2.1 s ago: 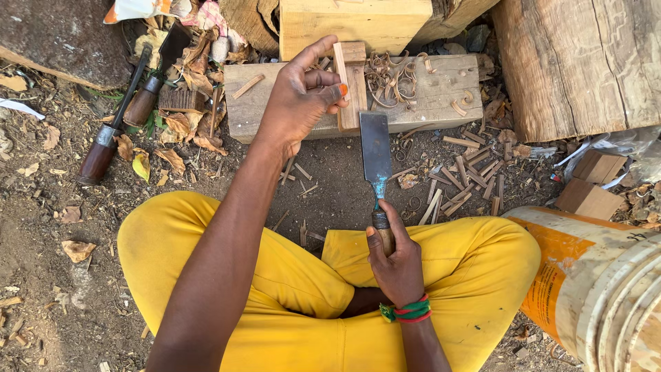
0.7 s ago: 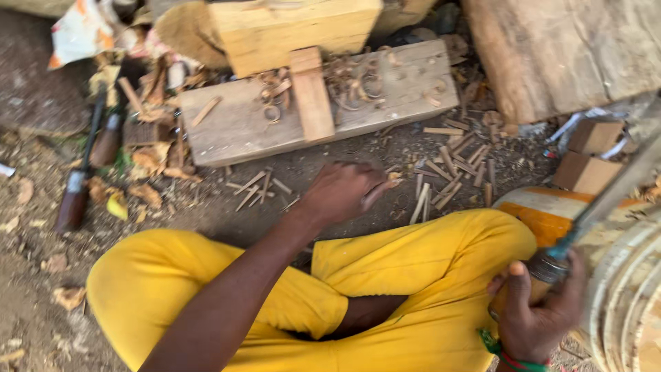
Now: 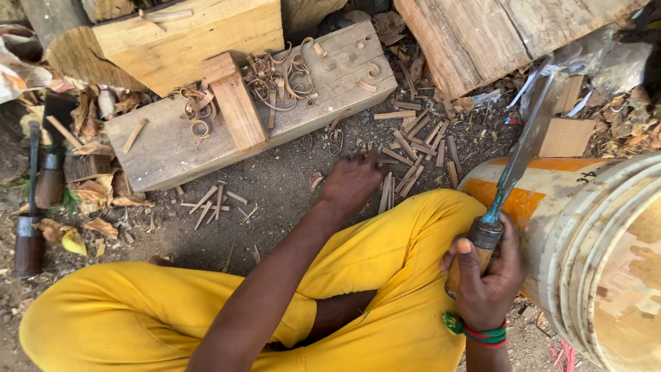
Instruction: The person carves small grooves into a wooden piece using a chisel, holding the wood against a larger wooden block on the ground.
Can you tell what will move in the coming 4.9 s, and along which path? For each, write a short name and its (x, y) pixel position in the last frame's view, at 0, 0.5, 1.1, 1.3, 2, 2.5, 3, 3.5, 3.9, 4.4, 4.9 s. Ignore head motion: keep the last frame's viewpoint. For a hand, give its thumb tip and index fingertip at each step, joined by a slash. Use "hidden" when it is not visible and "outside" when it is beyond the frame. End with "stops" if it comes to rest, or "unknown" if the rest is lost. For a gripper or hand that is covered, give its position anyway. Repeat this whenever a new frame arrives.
wide flat chisel with wooden handle: (508, 184) (505, 181) (490, 172) (424, 182) (327, 186) (305, 196) (287, 197) (283, 198) (279, 199) (263, 163) (245, 135)
small brown wooden strip: hidden (347, 179) (199, 111) (204, 112) (211, 108) (217, 111) (220, 109) (222, 110) (220, 112) (208, 111) (208, 111)
left hand: (349, 179)/(381, 169) (340, 185)/(348, 172) (240, 117)/(235, 101) (246, 111)/(233, 95) (241, 109)/(232, 95) (240, 100)/(235, 93) (234, 121)/(240, 99) (235, 124)/(239, 98) (232, 123)/(238, 99) (333, 181)/(358, 170) (303, 102)/(318, 90)
right hand: (462, 240)/(484, 210) (463, 234)/(483, 207) (451, 225)/(482, 201) (395, 236)/(418, 205) (330, 241)/(346, 207) (311, 251)/(324, 217) (295, 254)/(301, 217) (293, 255)/(299, 219) (289, 256)/(294, 218) (284, 257)/(292, 217) (258, 190)/(258, 156)

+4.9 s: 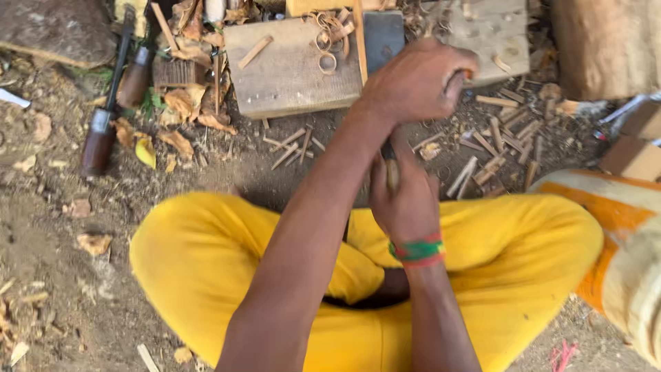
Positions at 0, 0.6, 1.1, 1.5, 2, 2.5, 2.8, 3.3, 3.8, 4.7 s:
wide flat chisel with wooden handle: (386, 93) (434, 147) (429, 165) (410, 173) (402, 172) (400, 169) (402, 170) (396, 125) (396, 133) (409, 168)
small brown wooden strip: (394, 57) (394, 57) (394, 57) (394, 57) (390, 53) (387, 49) stops
left hand: (447, 76)/(471, 68) (357, 36)/(381, 11) (361, 37)/(373, 22) (359, 88)/(389, 63) (359, 93)/(389, 63) (361, 90)/(387, 61) (401, 131)/(424, 100) (460, 159)/(484, 159) (410, 94)/(441, 92) (372, 77)/(390, 57)
right hand: (378, 159)/(390, 122) (417, 202)/(434, 167) (412, 222)/(429, 192) (402, 231)/(415, 200) (395, 231)/(408, 199) (395, 223)/(404, 194) (394, 219)/(401, 193) (390, 203)/(395, 185) (391, 183)/(404, 151) (403, 228)/(421, 193)

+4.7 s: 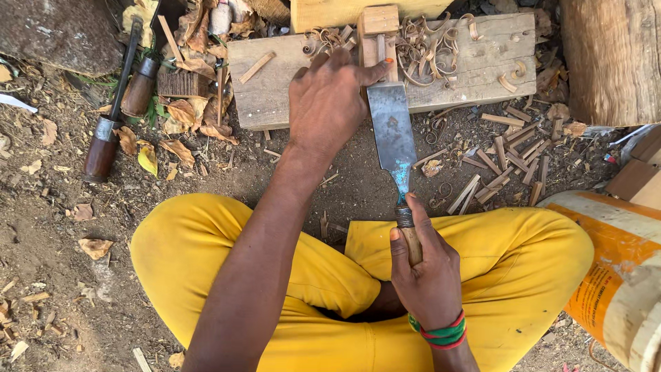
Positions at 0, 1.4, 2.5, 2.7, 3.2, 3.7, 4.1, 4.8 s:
wide flat chisel with wooden handle: (400, 172) (394, 165) (406, 170) (403, 164) (394, 149) (368, 98) (444, 185) (412, 170)
left hand: (364, 84)/(382, 65) (461, 154)/(497, 161) (366, 86)/(380, 56) (364, 83)/(378, 58) (387, 140)/(386, 119) (365, 90)/(371, 79) (362, 97)/(382, 76) (373, 90)/(377, 78)
right hand: (393, 231)/(412, 196) (381, 225)/(399, 188) (400, 225)/(413, 195) (398, 222)/(413, 191) (386, 212)/(402, 175) (365, 152)/(372, 119) (431, 217)/(440, 185) (402, 221)/(413, 191)

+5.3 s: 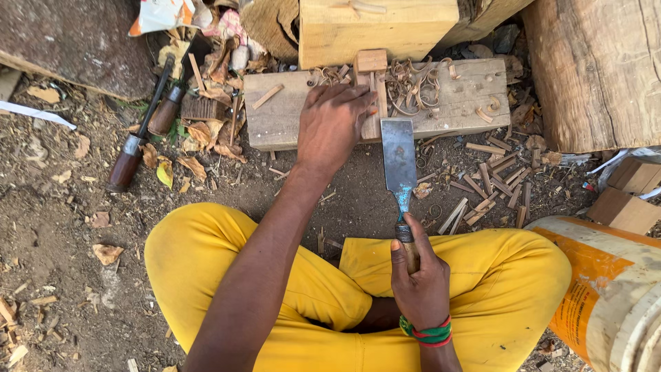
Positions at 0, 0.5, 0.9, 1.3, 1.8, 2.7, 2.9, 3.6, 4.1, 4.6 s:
wide flat chisel with wooden handle: (402, 192) (395, 188) (386, 185) (385, 186) (384, 186) (383, 183) (384, 188) (385, 187) (387, 185) (391, 181)
left hand: (368, 115)/(373, 98) (356, 115)/(373, 97) (352, 121)/(371, 96) (351, 121)/(371, 96) (352, 123)/(371, 97) (353, 121)/(371, 99) (353, 121)/(372, 99) (353, 124)/(372, 97) (354, 122)/(371, 98) (356, 116)/(369, 96)
right hand: (394, 243)/(405, 216) (388, 237)/(399, 210) (382, 236)/(393, 207) (381, 237)/(392, 208) (380, 235)/(391, 208) (380, 232)/(388, 201) (381, 238)/(391, 210) (382, 235)/(391, 209) (385, 232)/(393, 206) (391, 228)/(398, 202)

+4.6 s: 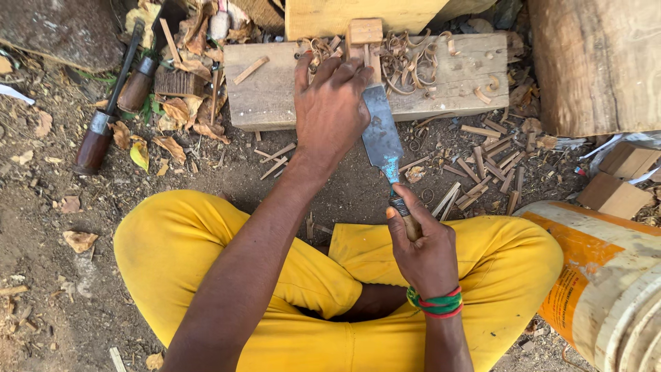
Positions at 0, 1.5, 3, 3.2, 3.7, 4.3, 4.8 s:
wide flat chisel with wooden handle: (389, 164) (400, 176) (389, 166) (388, 167) (391, 167) (390, 165) (384, 152)
left hand: (354, 93)/(368, 71) (348, 85)/(369, 62) (355, 93)/(371, 66) (354, 98)/(370, 67) (354, 98)/(369, 69) (354, 99)/(369, 68) (366, 131)/(372, 113)
right hand: (389, 213)/(397, 186) (391, 228)/(403, 199) (385, 219)/(394, 190) (384, 217)/(394, 189) (386, 219)/(394, 191) (385, 217)/(394, 188) (376, 203)/(386, 173)

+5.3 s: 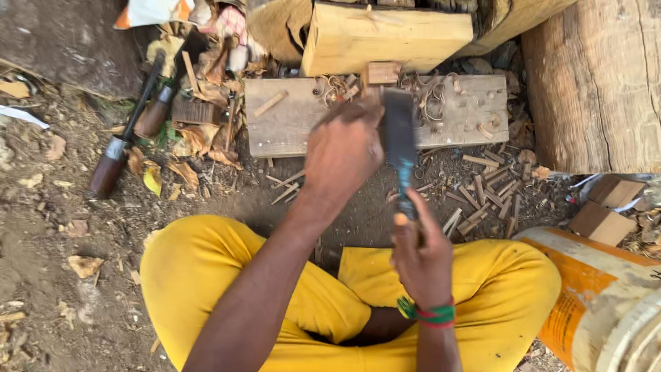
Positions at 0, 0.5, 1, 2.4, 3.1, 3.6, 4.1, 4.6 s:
wide flat chisel with wooden handle: (404, 170) (402, 196) (403, 193) (421, 181) (398, 195) (393, 173) (383, 151) (419, 207)
left hand: (364, 129)/(376, 104) (358, 121)/(379, 103) (362, 125)/(379, 102) (356, 121)/(372, 94) (369, 136)/(375, 103) (357, 118)/(374, 99) (357, 132)/(374, 120) (348, 131)/(372, 105)
right hand: (397, 221)/(405, 192) (399, 246)/(408, 218) (398, 240)/(409, 212) (410, 222)/(417, 193) (394, 243)/(403, 215) (389, 216)/(396, 187) (376, 199)/(384, 167) (410, 252)/(418, 225)

